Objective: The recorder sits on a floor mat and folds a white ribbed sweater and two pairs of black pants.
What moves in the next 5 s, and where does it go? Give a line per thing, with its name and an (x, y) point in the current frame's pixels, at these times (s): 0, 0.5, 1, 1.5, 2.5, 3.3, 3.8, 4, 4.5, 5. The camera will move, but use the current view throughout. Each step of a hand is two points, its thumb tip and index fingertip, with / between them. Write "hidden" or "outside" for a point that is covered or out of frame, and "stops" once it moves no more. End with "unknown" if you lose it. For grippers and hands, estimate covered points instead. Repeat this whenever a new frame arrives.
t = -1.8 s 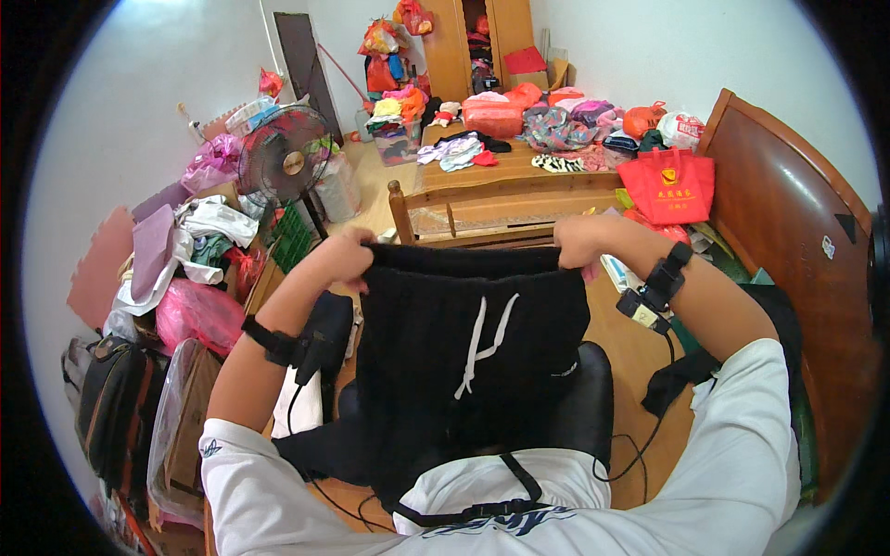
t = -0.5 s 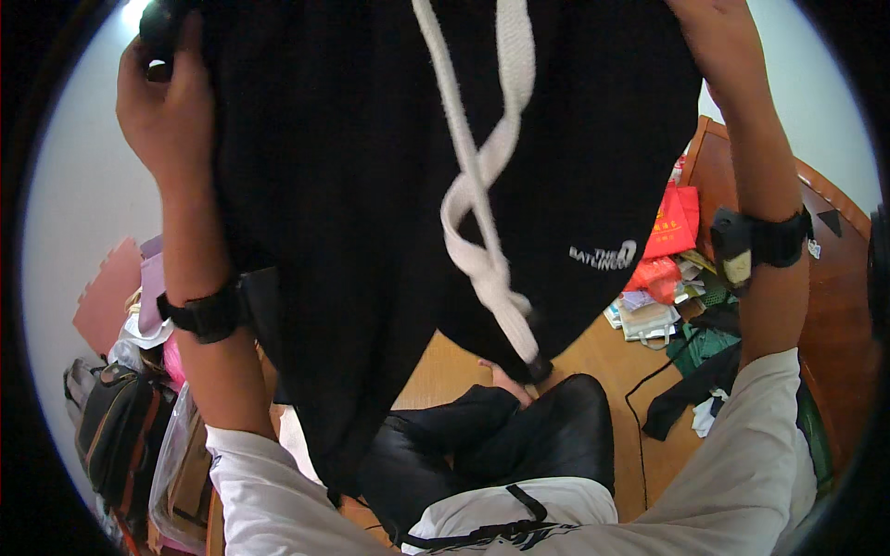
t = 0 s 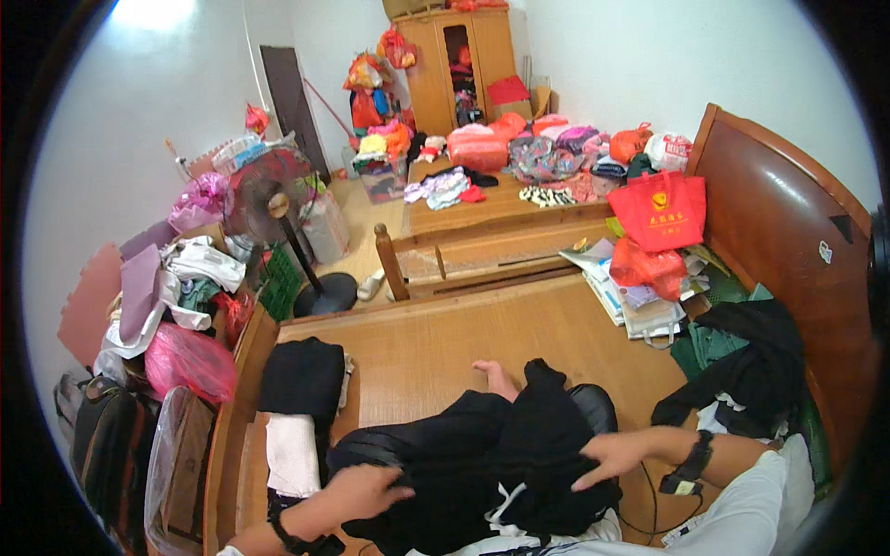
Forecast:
black drawstring sweatpants: (487, 480) (467, 361) (463, 358) (460, 359) (447, 363) (438, 375) (459, 375) (455, 366) (466, 373) (465, 373)
left hand: (410, 495)/(393, 487) (425, 305)/(406, 275) (408, 423)/(383, 415) (357, 442)/(349, 440) (404, 448)/(383, 421) (589, 433)/(588, 403) (534, 488)/(535, 466) (503, 419)/(492, 412) (450, 325)/(443, 326) (448, 321)/(441, 315)
right hand: (576, 487)/(590, 478) (516, 295)/(536, 253) (531, 397)/(549, 392) (551, 421)/(550, 405) (542, 382)/(545, 371) (606, 427)/(608, 385) (621, 454)/(602, 439) (557, 390)/(555, 377) (478, 309)/(485, 305) (475, 302)/(485, 291)

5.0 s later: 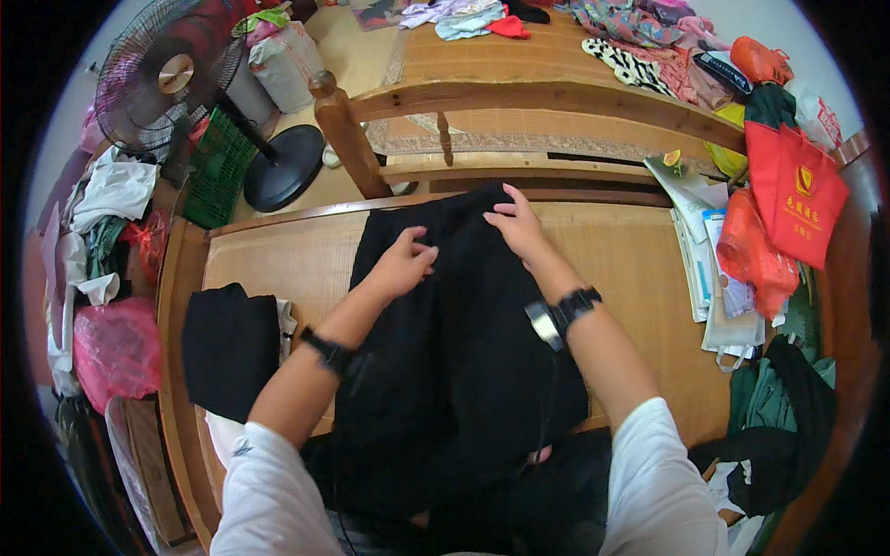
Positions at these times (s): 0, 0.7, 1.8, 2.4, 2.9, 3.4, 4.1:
black drawstring sweatpants: (456, 341) (423, 365) (332, 526) (333, 533) outside outside outside
left hand: (436, 253)/(425, 232) (307, 488)/(282, 456) outside outside outside outside outside
right hand: (486, 215)/(504, 191) (479, 474)/(462, 455) outside/(354, 535) (416, 552)/(409, 541) outside/(347, 540) outside outside

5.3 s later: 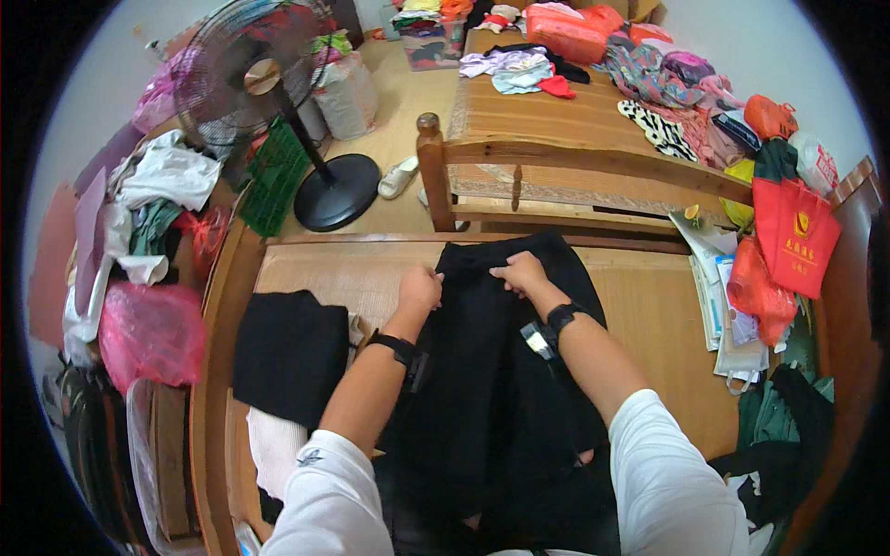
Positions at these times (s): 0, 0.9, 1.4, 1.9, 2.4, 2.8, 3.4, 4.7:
black drawstring sweatpants: (489, 361) (488, 346) (514, 321) (515, 324) (555, 317) (535, 330) (607, 363) (580, 452)
left hand: (442, 276)/(436, 283) (409, 387)/(394, 379) (479, 381)/(468, 354) (519, 416)/(520, 378) (629, 396)/(629, 383) (484, 305)/(452, 300) (509, 449)/(490, 339) (567, 370)/(535, 271)
right hand: (493, 273)/(506, 281) (523, 319)/(534, 303) (478, 238)/(497, 245) (461, 238)/(467, 230) (592, 317)/(597, 324) (575, 285)/(569, 284) (645, 432)/(650, 354) (666, 365)/(677, 298)

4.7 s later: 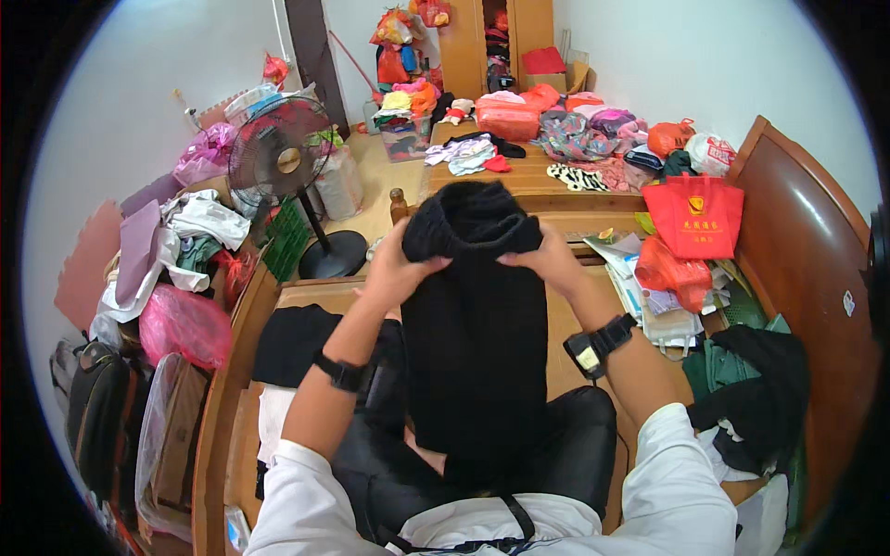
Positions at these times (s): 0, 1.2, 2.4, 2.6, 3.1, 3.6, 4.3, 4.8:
black drawstring sweatpants: (476, 327) (494, 367) (483, 389) (495, 383) (483, 378) (465, 381) (472, 389) (465, 379)
left hand: (446, 261)/(429, 226) (471, 379)/(442, 363) (443, 375)/(424, 378) (446, 364)/(422, 369) (433, 367)/(423, 361) (397, 380)/(389, 384) (461, 383)/(450, 358) (441, 387)/(408, 390)
right hand: (503, 262)/(504, 233) (522, 359)/(536, 362) (485, 361)/(490, 349) (522, 337)/(539, 331) (507, 335)/(510, 337) (494, 340)/(498, 332) (489, 369)/(497, 366) (488, 371)/(478, 346)

